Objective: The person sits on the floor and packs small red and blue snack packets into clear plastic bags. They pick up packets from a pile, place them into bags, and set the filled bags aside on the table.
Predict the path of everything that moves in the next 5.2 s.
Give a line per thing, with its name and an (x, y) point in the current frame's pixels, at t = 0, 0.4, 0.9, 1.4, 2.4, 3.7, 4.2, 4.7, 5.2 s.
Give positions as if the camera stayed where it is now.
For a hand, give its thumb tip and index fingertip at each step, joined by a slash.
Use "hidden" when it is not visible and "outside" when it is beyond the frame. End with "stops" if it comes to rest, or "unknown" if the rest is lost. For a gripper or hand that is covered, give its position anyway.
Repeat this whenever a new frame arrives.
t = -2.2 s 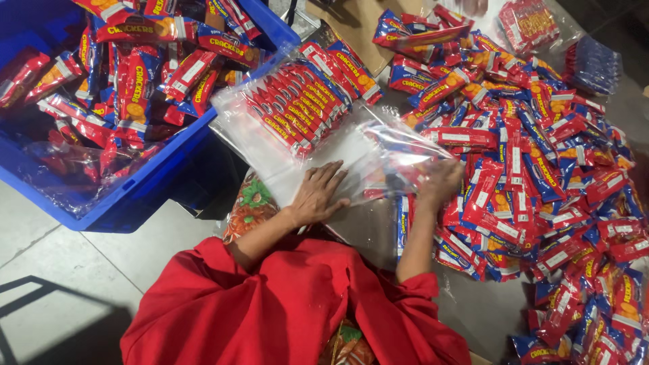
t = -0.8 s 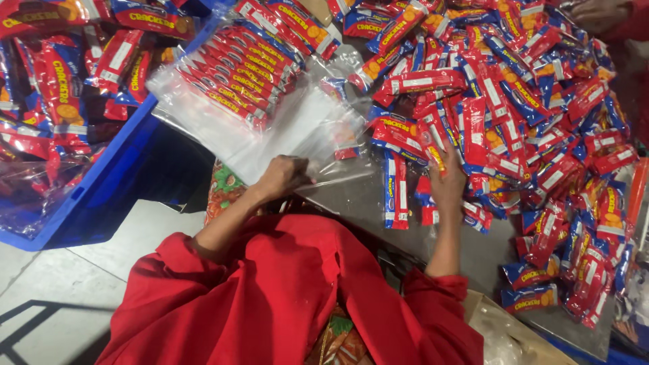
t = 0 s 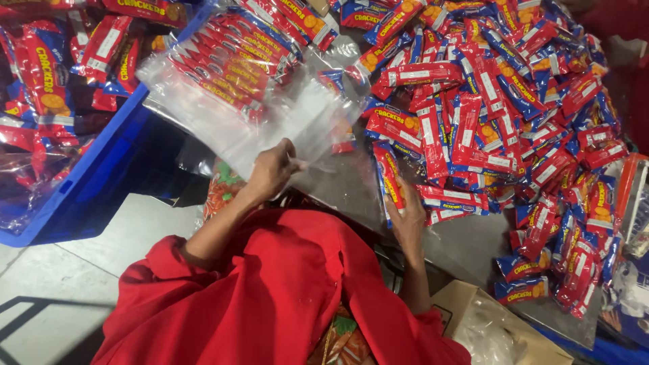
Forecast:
clear plastic bag: (284, 117) (264, 166) (263, 137) (263, 151) (244, 167) (263, 151) (257, 151) (213, 121) (198, 141)
bunch of red and blue cracker packets: (388, 177) (389, 177) (380, 175) (384, 121) (356, 111) (405, 162) (385, 143) (293, 165) (290, 167)
left hand: (300, 160)/(289, 156) (300, 150)/(289, 150) (297, 168)/(307, 153) (301, 166)/(307, 160) (293, 157)/(290, 138) (303, 161)/(302, 153) (304, 161)/(304, 153) (251, 122)/(254, 100) (250, 122)/(242, 110)
right hand: (386, 195)/(401, 175) (388, 195)/(402, 176) (375, 187)/(396, 167) (386, 155)/(396, 119) (355, 147)/(366, 115) (423, 165)/(405, 155) (367, 174)/(400, 148) (336, 187)/(310, 160) (312, 191)/(302, 173)

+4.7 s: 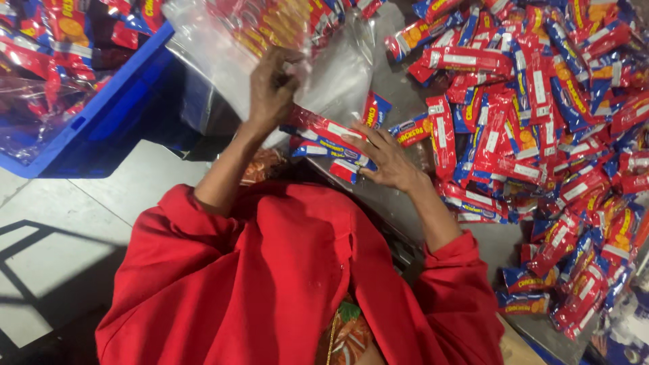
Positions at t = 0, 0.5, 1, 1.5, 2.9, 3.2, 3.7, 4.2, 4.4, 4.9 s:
clear plastic bag: (253, 76) (234, 95) (254, 111) (282, 106) (290, 124) (289, 117) (285, 129) (337, 108) (350, 122) (372, 102)
bunch of red and blue cracker packets: (327, 139) (319, 133) (362, 154) (472, 131) (439, 138) (462, 153) (441, 148) (405, 126) (417, 172) (432, 171)
left hand: (292, 84)/(300, 60) (291, 84)/(285, 70) (314, 117)/(338, 93) (332, 141)/(346, 129) (340, 145)/(354, 134) (339, 144)/(353, 133) (336, 138)/(358, 114) (314, 132)/(314, 131) (319, 135)/(335, 114) (351, 156)/(379, 105)
right hand: (365, 169)/(347, 136) (339, 168)/(336, 148) (359, 202)/(367, 165) (394, 174)/(445, 141) (389, 176)/(404, 147) (429, 173)/(463, 146) (393, 179)/(420, 139) (373, 153)/(402, 117) (389, 180)/(406, 138) (376, 178)/(394, 143)

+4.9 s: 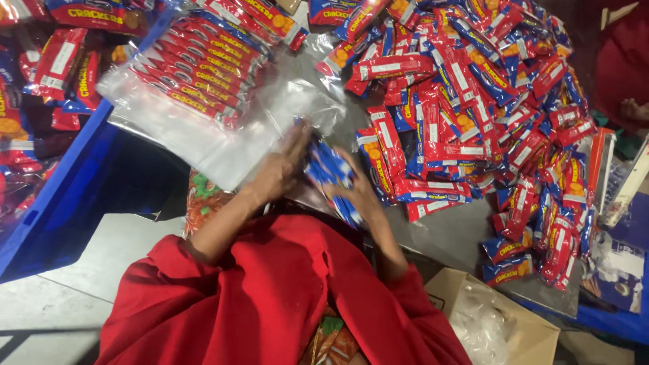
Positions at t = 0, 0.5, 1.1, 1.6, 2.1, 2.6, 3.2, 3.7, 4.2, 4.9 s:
clear plastic bag: (304, 122) (310, 118) (334, 138) (347, 137) (347, 129) (339, 131) (336, 132) (336, 128) (338, 126) (335, 130)
bunch of red and blue cracker packets: (330, 177) (305, 118) (328, 130) stops
pair of red and blue cracker packets: (381, 154) (381, 154) (383, 156) (399, 187) (365, 123) (352, 118) stops
red and blue cracker packet: hidden hidden hidden (386, 134) (386, 134) (396, 151) (337, 202) (336, 182) stops
small bunch of cracker packets: hidden hidden hidden hidden hidden hidden (427, 135) (427, 135) (417, 121) (385, 154)
left hand: (300, 175)/(308, 123) (298, 185)/(307, 147) (306, 200)/(320, 168) (319, 192)/(339, 164) (321, 200)/(338, 164) (308, 192)/(327, 157) (316, 189)/(327, 157) (316, 191)/(320, 155) (314, 190)/(320, 157) (315, 193)/(324, 173)
right hand: (330, 189)/(339, 153) (318, 136)/(339, 111) (385, 194)/(385, 187) (424, 208)/(411, 195) (350, 169)/(363, 164) (387, 168)/(412, 161) (342, 225)/(347, 219) (438, 163)/(433, 142) (408, 145)/(425, 104) (382, 179)/(400, 150)

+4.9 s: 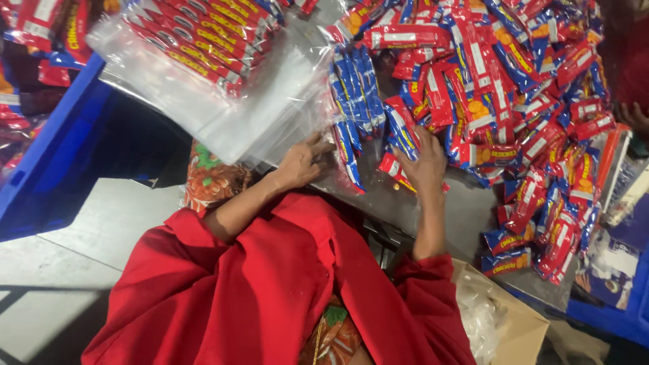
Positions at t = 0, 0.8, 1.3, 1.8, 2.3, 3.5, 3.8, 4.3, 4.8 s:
clear plastic bag: (350, 101) (348, 93) (327, 95) (354, 102) (340, 101) (310, 101) (313, 95) (460, 49) outside
small bunch of cracker packets: (404, 130) (365, 198) (328, 124) (328, 124) hidden hidden hidden hidden hidden
red and blue cracker packet: (401, 172) (401, 172) (404, 173) (353, 189) (348, 147) hidden hidden hidden hidden
left hand: (324, 167)/(335, 147) (332, 176)/(347, 131) (307, 155)/(314, 135) (330, 172)/(341, 139) (324, 177)/(343, 148) (268, 167)/(285, 133) (272, 163)/(289, 144) (295, 164)/(312, 144) (286, 166)/(308, 146)
right hand: (394, 157)/(417, 127) (385, 196)/(375, 184) (408, 194)/(428, 173) (359, 217)/(362, 197) (337, 179)/(372, 142) (320, 161)/(334, 137) (319, 148)/(338, 129) (449, 93)/(482, 84) (587, 102)/(645, 88)

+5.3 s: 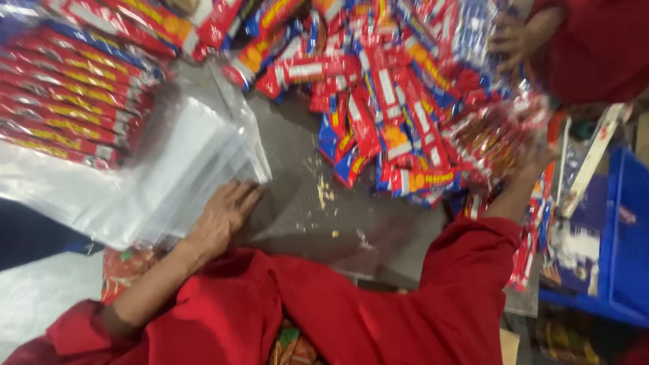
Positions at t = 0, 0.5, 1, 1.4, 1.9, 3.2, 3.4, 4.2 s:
clear bag filled with red cracker packets: (497, 137) (500, 121) (346, 168) (259, 171) (244, 174) (268, 163) (273, 165) (282, 148)
red and blue cracker packet: hidden hidden hidden (362, 156) (362, 156) (358, 150) (381, 165) (291, 221)
left hand: (243, 221)/(263, 191) (253, 220)/(271, 183) (351, 137)/(337, 76) (308, 167)/(314, 133) (274, 236)/(278, 220) (241, 199)/(246, 186) (248, 202)/(250, 186) (283, 219)/(279, 184)
right hand: (551, 149)/(551, 146) (571, 97)/(557, 107) (449, 124)/(440, 139) (309, 221)/(304, 208) (303, 210)/(305, 201) (350, 156)/(366, 141) (386, 179)/(390, 165) (298, 231)/(298, 216)

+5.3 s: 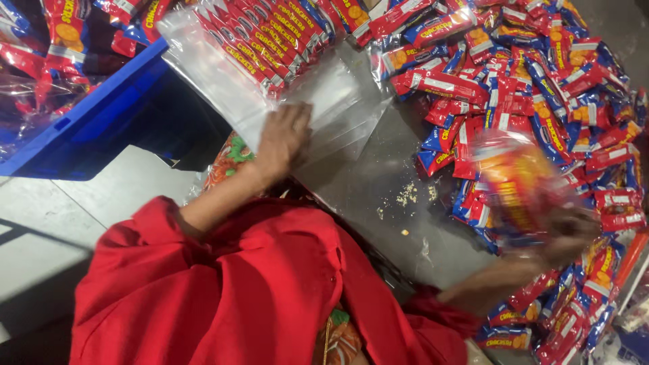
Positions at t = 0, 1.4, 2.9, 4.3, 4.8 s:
clear bag filled with red cracker packets: (517, 188) outside hidden hidden hidden
clear plastic bag: (330, 112) (330, 112) (316, 107) (332, 108) (335, 111)
handful of red and blue cracker packets: hidden (405, 121) (421, 154) (473, 125) (452, 88)
left hand: (312, 140)/(314, 108) (304, 160)/(308, 128) (306, 122)/(294, 114) (297, 127)/(302, 115) (299, 138)/(310, 119)
right hand: (579, 219)/(570, 226) (380, 78)/(386, 50) (426, 159)/(451, 144) (453, 151)/(488, 124) (430, 125)/(455, 91)

